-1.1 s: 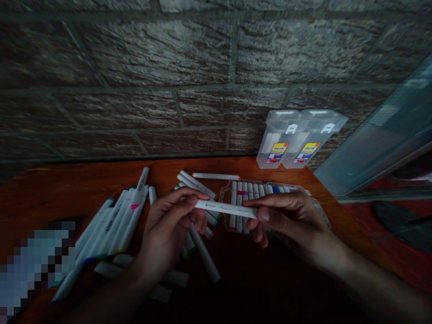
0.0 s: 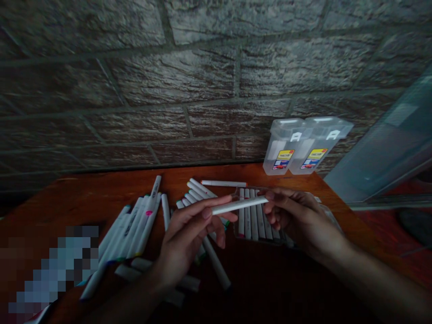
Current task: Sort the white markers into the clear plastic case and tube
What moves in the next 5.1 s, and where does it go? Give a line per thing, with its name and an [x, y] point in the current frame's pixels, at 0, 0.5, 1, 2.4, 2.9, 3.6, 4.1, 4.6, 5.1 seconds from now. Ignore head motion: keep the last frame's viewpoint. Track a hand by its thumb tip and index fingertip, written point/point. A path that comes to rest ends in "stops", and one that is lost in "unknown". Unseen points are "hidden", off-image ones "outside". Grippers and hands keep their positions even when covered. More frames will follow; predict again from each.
white marker with green end: [238, 205] [240, 206] [241, 207] [255, 228] [248, 222] [238, 209] [237, 208] [237, 205] [242, 203]
left hand: [215, 209]/[231, 197] [215, 212]/[229, 197] [219, 211]/[229, 198] [238, 236]/[248, 228] [237, 225]/[237, 221] [220, 203]/[224, 203] [218, 200]/[221, 201] [213, 199]/[218, 197] [214, 204]/[227, 195]
right hand: [267, 196]/[265, 198] [268, 194]/[266, 198] [270, 194]/[269, 200] [245, 234]/[260, 230] [250, 226]/[251, 224] [259, 212]/[258, 213] [263, 209]/[260, 208] [269, 204]/[267, 208] [274, 192]/[273, 199]

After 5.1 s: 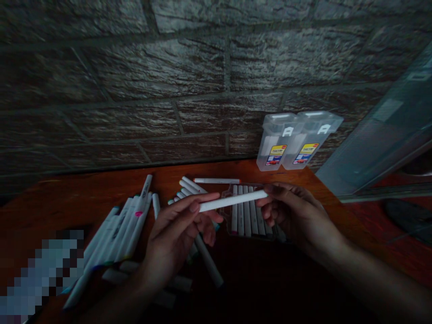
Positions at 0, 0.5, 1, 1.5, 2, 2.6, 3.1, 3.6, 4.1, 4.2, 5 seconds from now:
white marker with green end: [233, 201] [237, 202] [238, 204] [240, 203] [241, 206] [243, 213] [240, 207] [239, 204] [240, 212] [242, 215] [245, 215]
left hand: [204, 202]/[217, 192] [210, 215]/[223, 195] [215, 217]/[224, 197] [211, 207]/[223, 201] [225, 224]/[227, 202] [215, 217]/[222, 211] [218, 221]/[225, 205] [221, 217]/[225, 201] [227, 221]/[227, 208] [229, 223]/[229, 210] [222, 227]/[238, 211]
right hand: [265, 188]/[264, 195] [269, 186]/[266, 191] [267, 186]/[266, 191] [269, 185]/[269, 198] [270, 184]/[270, 199] [272, 196]/[272, 204] [269, 185]/[268, 201] [266, 186]/[268, 199] [244, 216]/[251, 209] [244, 218]/[248, 209] [242, 221]/[247, 210]

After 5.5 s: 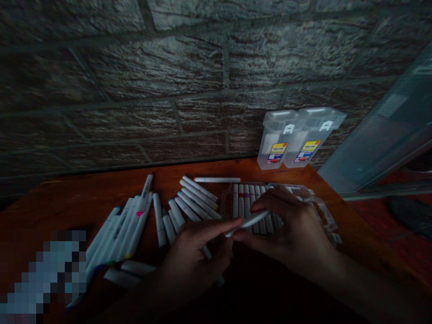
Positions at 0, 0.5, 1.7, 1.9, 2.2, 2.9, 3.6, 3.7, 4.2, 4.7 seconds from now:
white marker with green end: [247, 223] [244, 223] [237, 225] [236, 227] [233, 224] [224, 212] [223, 212] [223, 212] [224, 212] [233, 200]
left hand: [227, 240]/[247, 220] [231, 231]/[239, 224] [231, 226]/[224, 228] [232, 228]/[225, 229] [229, 221]/[226, 223] [218, 207]/[215, 213] [217, 206]/[214, 213] [217, 206]/[214, 213] [218, 209]/[217, 213] [214, 205]/[219, 196]
right hand: [238, 231]/[252, 216] [241, 227]/[252, 222] [242, 229]/[241, 225] [241, 231]/[240, 227] [245, 228]/[238, 222] [257, 213]/[246, 203] [259, 209]/[246, 201] [258, 214]/[246, 201] [250, 216]/[246, 207] [260, 191]/[257, 193]

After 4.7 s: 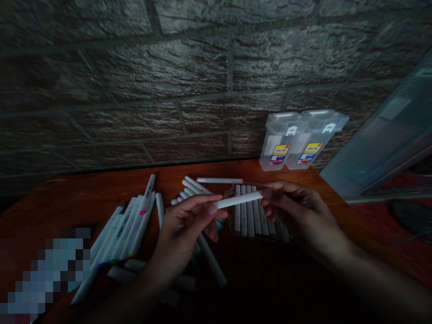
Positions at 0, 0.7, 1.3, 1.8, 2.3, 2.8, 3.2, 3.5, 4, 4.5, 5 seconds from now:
white marker with green end: [236, 200] [238, 199] [239, 201] [244, 211] [246, 222] [248, 223] [246, 227] [246, 220] [239, 209] [233, 206] [236, 203]
left hand: [217, 205]/[222, 196] [214, 206]/[223, 194] [217, 206]/[223, 197] [225, 212]/[225, 209] [234, 229]/[232, 228] [234, 230]/[235, 228] [233, 229]/[231, 227] [231, 222]/[228, 222] [223, 208]/[223, 206] [217, 202]/[218, 201] [211, 200]/[219, 197]
right hand: [264, 192]/[260, 193] [267, 187]/[266, 193] [267, 190]/[266, 194] [249, 213]/[252, 211] [244, 228]/[249, 227] [242, 229]/[251, 226] [243, 231]/[248, 231] [246, 225]/[248, 223] [251, 214]/[251, 211] [258, 210]/[248, 210] [264, 196]/[257, 208]

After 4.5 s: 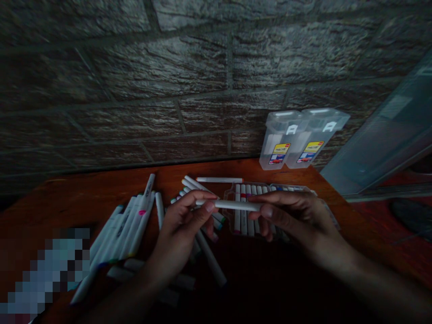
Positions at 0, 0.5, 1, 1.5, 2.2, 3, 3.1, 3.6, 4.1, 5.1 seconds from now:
white marker with green end: [233, 205] [235, 203] [239, 198] [241, 200] [242, 201] [244, 206] [243, 205] [245, 216] [246, 228] [243, 226]
left hand: [216, 202]/[217, 200] [210, 199]/[219, 196] [210, 203]/[224, 193] [214, 211]/[226, 193] [212, 203]/[222, 197] [225, 219]/[230, 207] [227, 221]/[230, 205] [228, 217]/[229, 211] [235, 230]/[246, 224] [236, 227]/[231, 227]
right hand: [257, 209]/[248, 209] [264, 196]/[257, 207] [268, 184]/[266, 194] [267, 184]/[267, 193] [274, 187]/[268, 202] [271, 186]/[268, 199] [269, 185]/[268, 198] [249, 218]/[252, 214] [240, 235]/[247, 230] [243, 230]/[247, 229]

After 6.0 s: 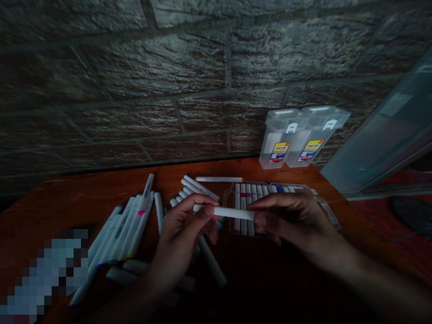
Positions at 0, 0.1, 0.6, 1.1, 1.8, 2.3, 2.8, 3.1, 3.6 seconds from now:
white marker with green end: [230, 212] [230, 211] [227, 210] [227, 208] [234, 202] [234, 202] [235, 202] [237, 202] [243, 206]
left hand: [214, 204]/[218, 206] [214, 203]/[216, 205] [211, 200]/[212, 203] [212, 200]/[213, 203] [209, 206]/[222, 195] [207, 209]/[223, 195] [209, 205]/[221, 195] [213, 205]/[220, 197] [222, 211]/[225, 205]
right hand: [252, 218]/[246, 208] [254, 217]/[246, 207] [261, 215]/[246, 207] [258, 214]/[248, 203] [264, 190]/[261, 193] [265, 189]/[262, 192] [265, 190]/[263, 195] [264, 192]/[264, 197] [253, 205]/[253, 204]

